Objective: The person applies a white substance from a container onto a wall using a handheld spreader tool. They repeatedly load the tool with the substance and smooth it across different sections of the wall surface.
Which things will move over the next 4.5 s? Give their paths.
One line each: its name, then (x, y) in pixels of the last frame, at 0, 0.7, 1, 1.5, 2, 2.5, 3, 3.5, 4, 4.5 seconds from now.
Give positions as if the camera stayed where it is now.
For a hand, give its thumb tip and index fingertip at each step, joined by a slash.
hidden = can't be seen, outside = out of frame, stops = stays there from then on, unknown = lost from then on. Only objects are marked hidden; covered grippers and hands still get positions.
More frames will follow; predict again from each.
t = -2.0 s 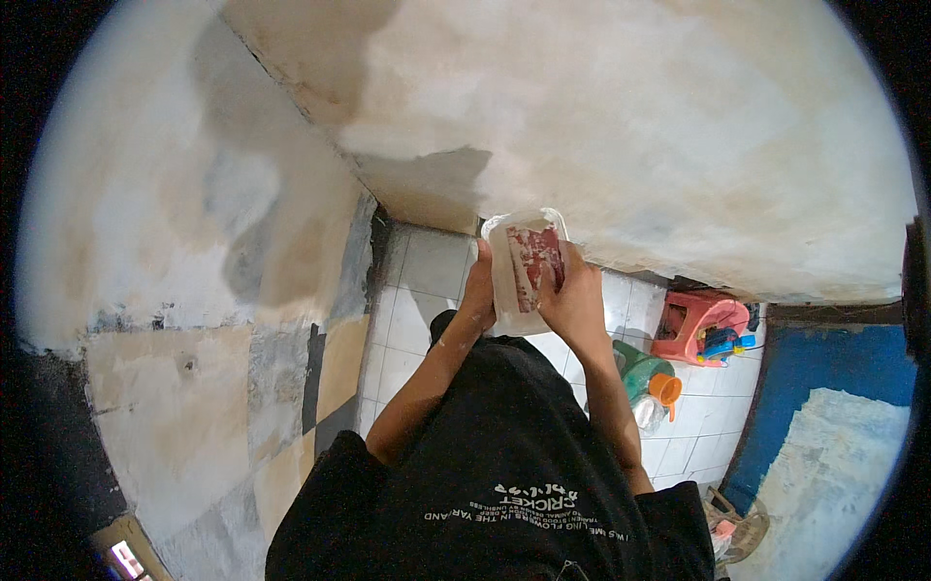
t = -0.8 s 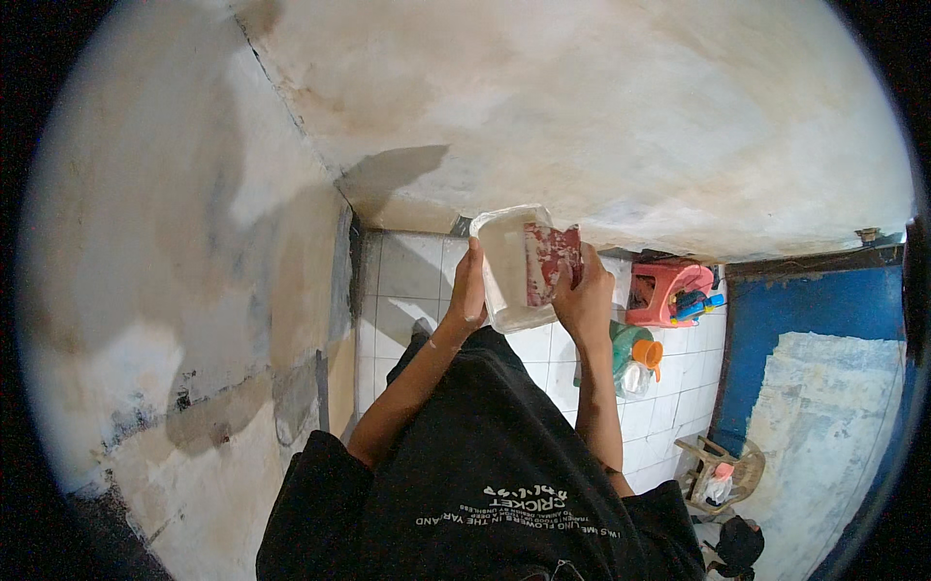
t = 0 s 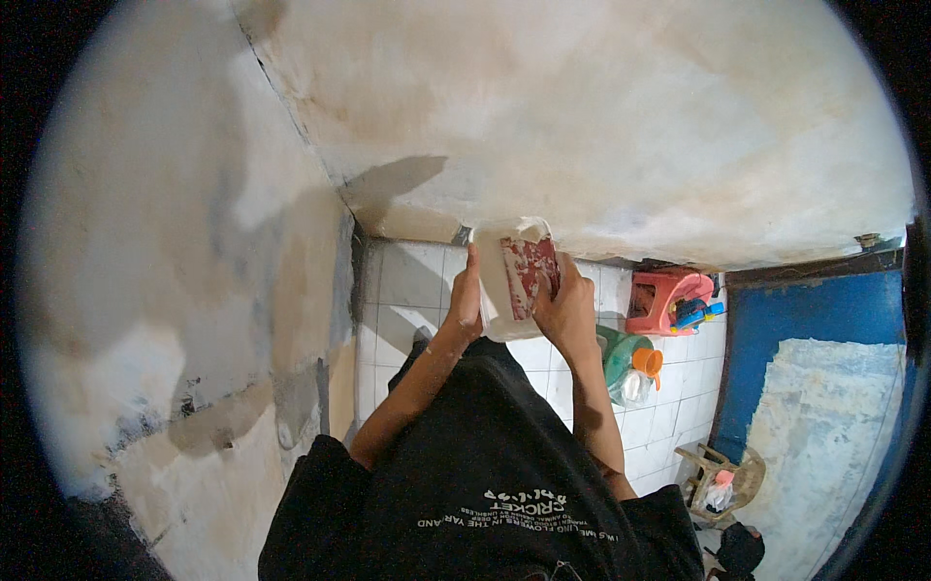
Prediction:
white rectangular plastic container: (512, 279) (496, 270) (501, 269) (508, 268) (497, 272) (494, 280) (438, 285) (396, 320) (393, 330) hidden
red putty spreader: (529, 275) (507, 266) (505, 272) (529, 266) (542, 269) (537, 296) (517, 242) (477, 162) stops
left hand: (470, 246)/(507, 250) (457, 238)/(492, 238) (458, 239)/(494, 239) (466, 235)/(504, 239) (452, 237)/(490, 235) (457, 249)/(493, 252) (394, 267)/(422, 260) (349, 315)/(372, 298) (344, 332)/(367, 313) unknown
right hand: (543, 279)/(546, 261) (520, 272)/(527, 250) (515, 275)/(527, 252) (542, 268)/(548, 249) (567, 278)/(559, 260) (563, 316)/(553, 296) (540, 254)/(524, 245) (490, 165)/(479, 162) (486, 158)/(474, 159) (485, 152)/(473, 154)

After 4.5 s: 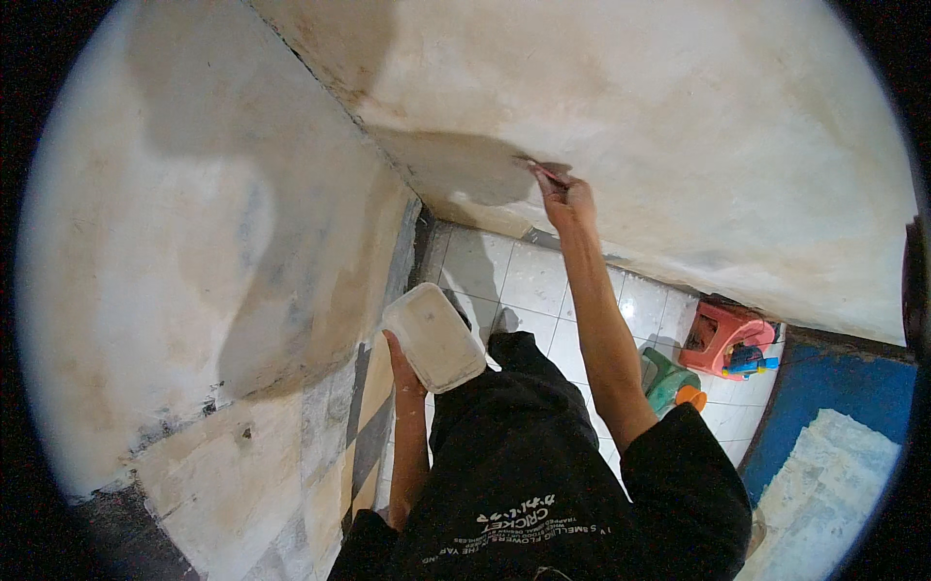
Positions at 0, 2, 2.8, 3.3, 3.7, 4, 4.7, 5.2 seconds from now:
white rectangular plastic container: hidden (437, 350) (439, 353) (438, 358) (437, 363) (423, 374) (421, 378) (445, 362)
red putty spreader: (545, 173) (540, 219) (544, 207) (531, 224) (518, 241) (522, 208) (525, 265) (578, 234)
right hand: (561, 167)/(548, 165) (537, 223)/(537, 217) (555, 211)/(547, 205) (547, 231)/(537, 227) (523, 238)/(516, 235) (533, 220)/(528, 214) (539, 278)/(537, 272) (567, 255)/(575, 230)

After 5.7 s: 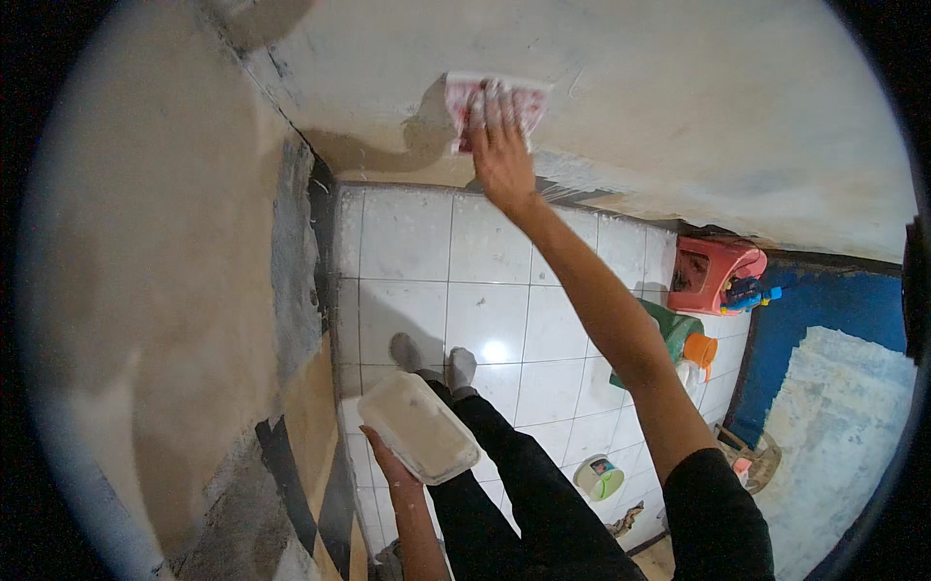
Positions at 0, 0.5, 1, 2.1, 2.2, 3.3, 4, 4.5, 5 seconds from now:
white rectangular plastic container: (417, 427) (408, 433) (413, 430) (416, 429) (418, 427) (400, 450) (411, 465) (411, 446) (414, 438)
red putty spreader: (495, 110) (615, 78) (623, 83) (497, 219) (503, 231) (524, 127) (368, 33) (566, 104) (588, 117)
left hand: (362, 431)/(382, 408) (352, 435)/(372, 411) (358, 432)/(379, 408) (361, 430)/(383, 409) (361, 430)/(384, 409) (342, 449)/(363, 427) (355, 447)/(374, 426) (356, 440)/(383, 424) (356, 429)/(382, 411)
right hand: (471, 141)/(477, 100) (586, 119)/(595, 75) (590, 116)/(596, 61) (500, 230)/(497, 199) (504, 244)/(504, 220) (465, 142)/(480, 114) (326, 54)/(354, 25) (567, 106)/(562, 114) (581, 131)/(578, 121)

